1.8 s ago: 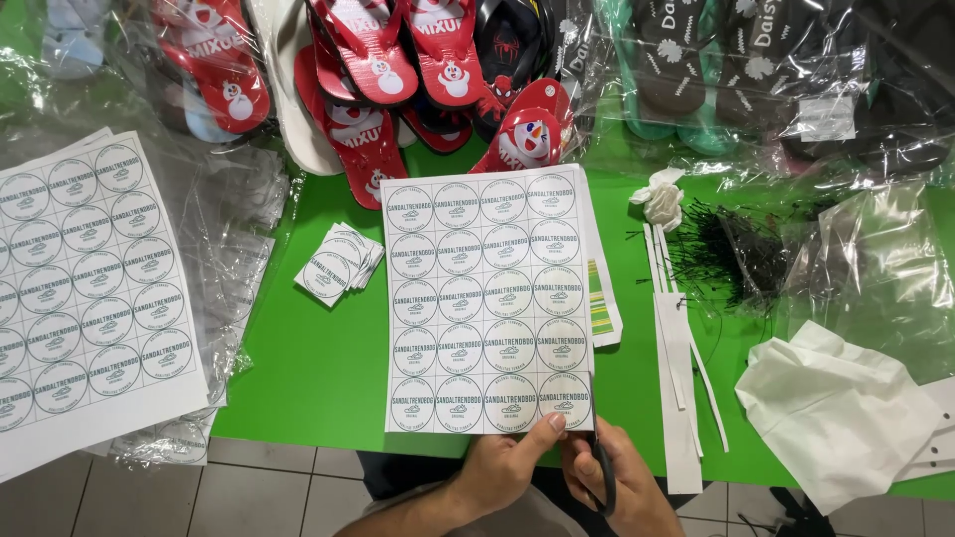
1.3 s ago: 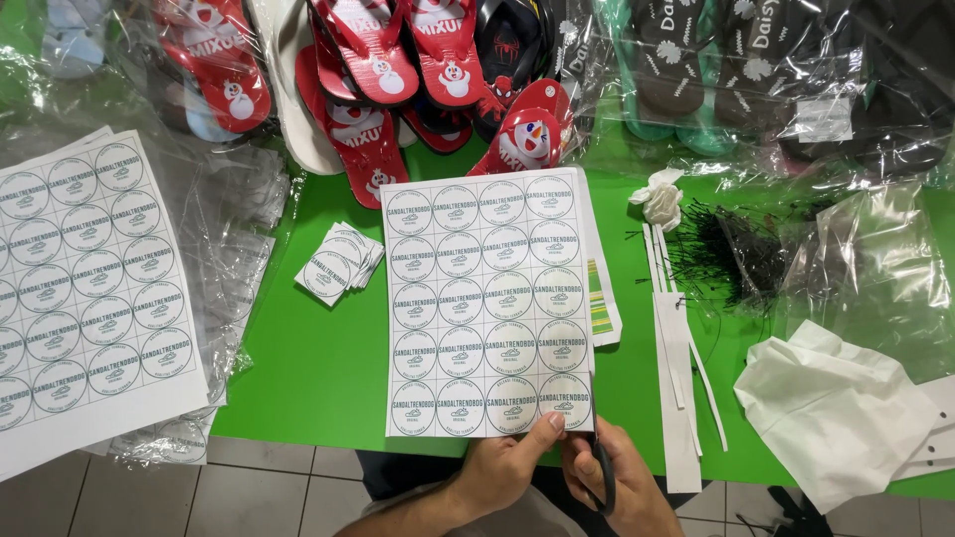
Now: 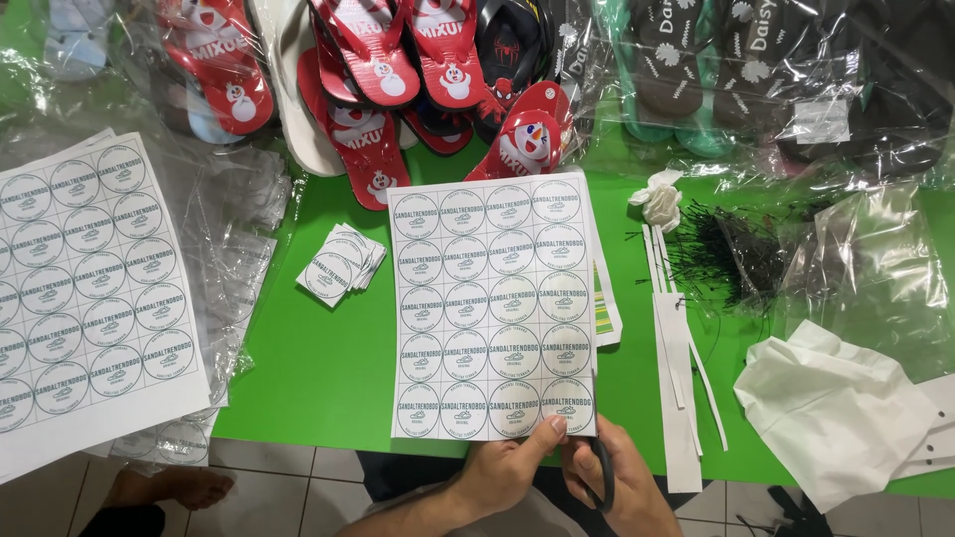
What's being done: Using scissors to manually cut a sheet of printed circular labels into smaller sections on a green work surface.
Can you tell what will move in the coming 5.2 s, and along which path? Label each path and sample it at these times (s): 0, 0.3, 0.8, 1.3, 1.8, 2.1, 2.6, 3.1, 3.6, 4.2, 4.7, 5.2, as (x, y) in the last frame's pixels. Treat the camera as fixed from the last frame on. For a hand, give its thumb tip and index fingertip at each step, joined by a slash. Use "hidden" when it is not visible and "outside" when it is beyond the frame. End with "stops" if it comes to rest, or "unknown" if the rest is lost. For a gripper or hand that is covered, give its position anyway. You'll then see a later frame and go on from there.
left hand: (559, 421)/(574, 406) (558, 420)/(572, 397) (557, 420)/(572, 407) (557, 421)/(567, 430) (556, 421)/(567, 424) (557, 423)/(564, 430) stops

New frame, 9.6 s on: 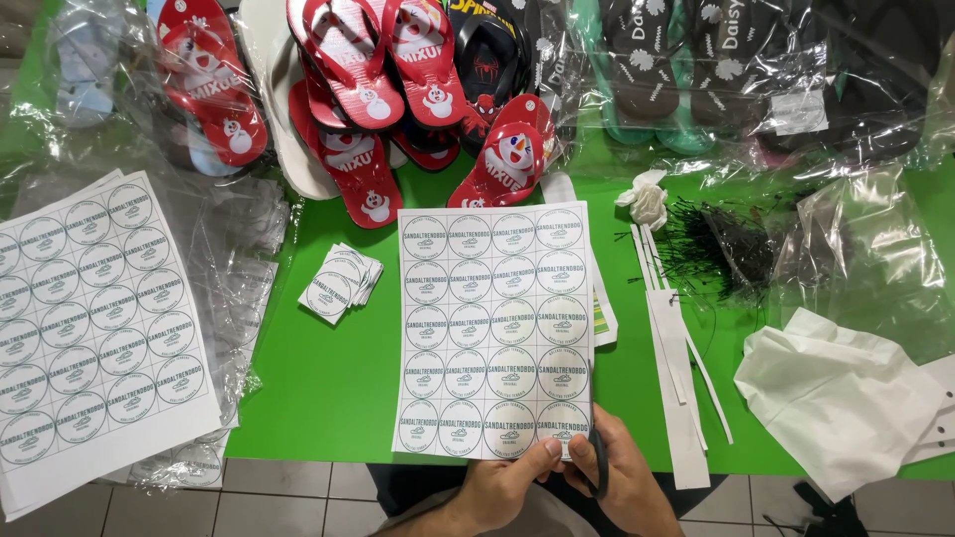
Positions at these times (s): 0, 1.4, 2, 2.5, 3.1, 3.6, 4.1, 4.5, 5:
right hand: (568, 438)/(544, 429) (569, 440)/(546, 419) (572, 438)/(546, 411) stops

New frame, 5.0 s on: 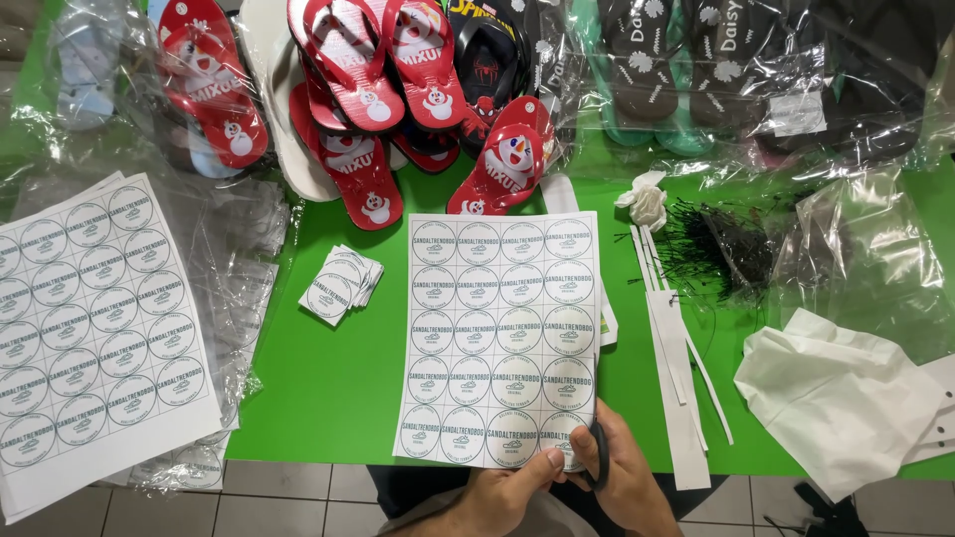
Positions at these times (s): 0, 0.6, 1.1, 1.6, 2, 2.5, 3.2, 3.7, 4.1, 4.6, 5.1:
left hand: (557, 453)/(562, 470) (557, 453)/(564, 465) (557, 453)/(565, 453) (557, 453)/(567, 453) (558, 452)/(569, 450) (557, 454)/(565, 460) (555, 456)/(566, 456) (555, 457)/(564, 458) (553, 458)/(559, 471) (553, 463)/(558, 482) (551, 464)/(564, 460)
right hand: (571, 432)/(542, 411) (576, 429)/(545, 408) (576, 429)/(547, 415) (577, 426)/(550, 415) (575, 425)/(549, 408) (576, 424)/(551, 409) (576, 423)/(549, 404) (576, 419)/(547, 397) (573, 418)/(546, 392) stops

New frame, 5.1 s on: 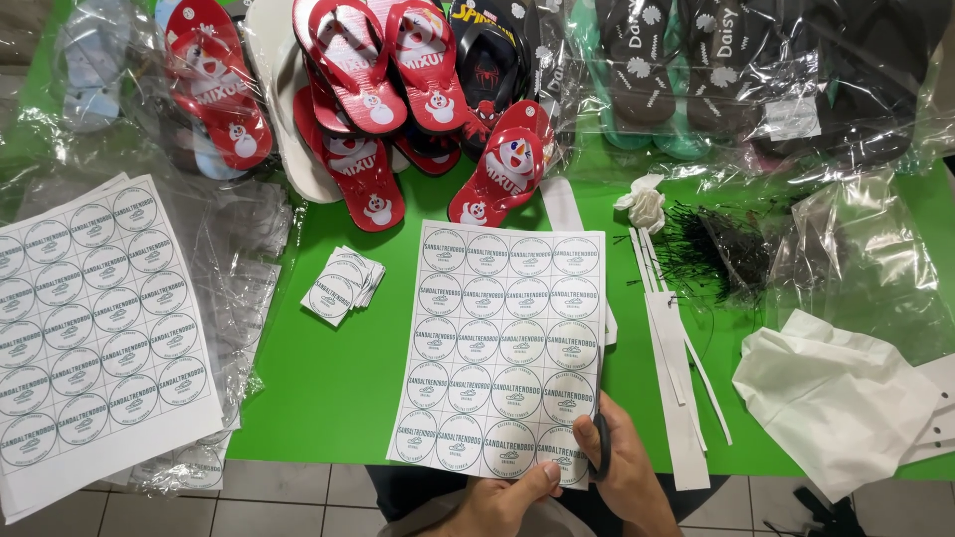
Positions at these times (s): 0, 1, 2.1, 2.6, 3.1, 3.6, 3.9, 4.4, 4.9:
left hand: (553, 467)/(565, 463) (553, 469)/(559, 432) (549, 474)/(558, 482) (548, 478)/(555, 496) (547, 478)/(558, 484) (548, 478)/(556, 452) (548, 480)/(559, 467) (547, 478)/(550, 441) (548, 480)/(552, 442)

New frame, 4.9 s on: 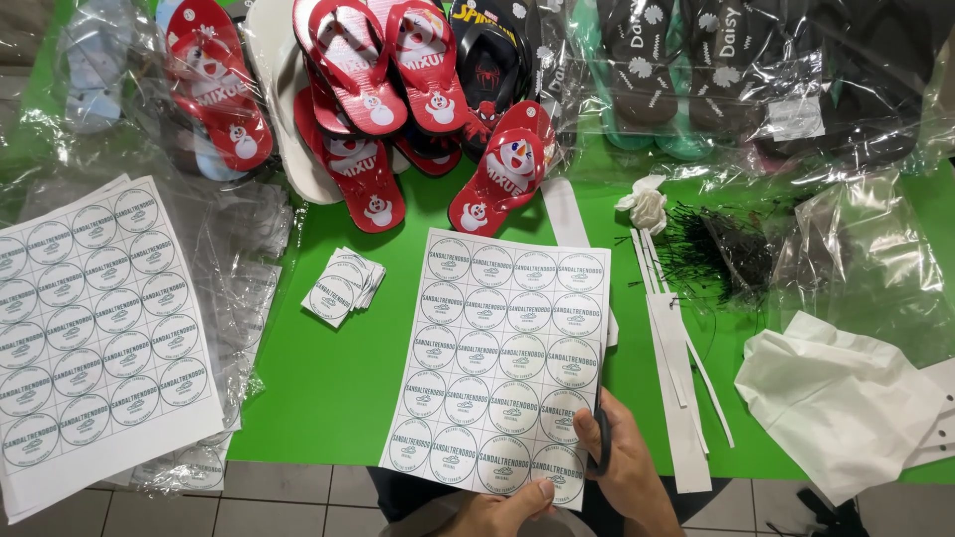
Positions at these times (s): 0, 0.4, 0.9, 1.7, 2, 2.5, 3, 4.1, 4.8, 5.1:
sheet of printed circular labels: (501, 359) (501, 360) (502, 362) (502, 365) (500, 368) (500, 371) (500, 372) stops
left hand: (549, 482)/(553, 444) (552, 484)/(555, 447) (550, 488)/(558, 480) (552, 492)/(557, 492) (552, 496)/(552, 462) (555, 497)/(559, 478) (555, 499)/(561, 481) (551, 503)/(554, 479) (552, 504)/(539, 455) (551, 503)/(538, 450)

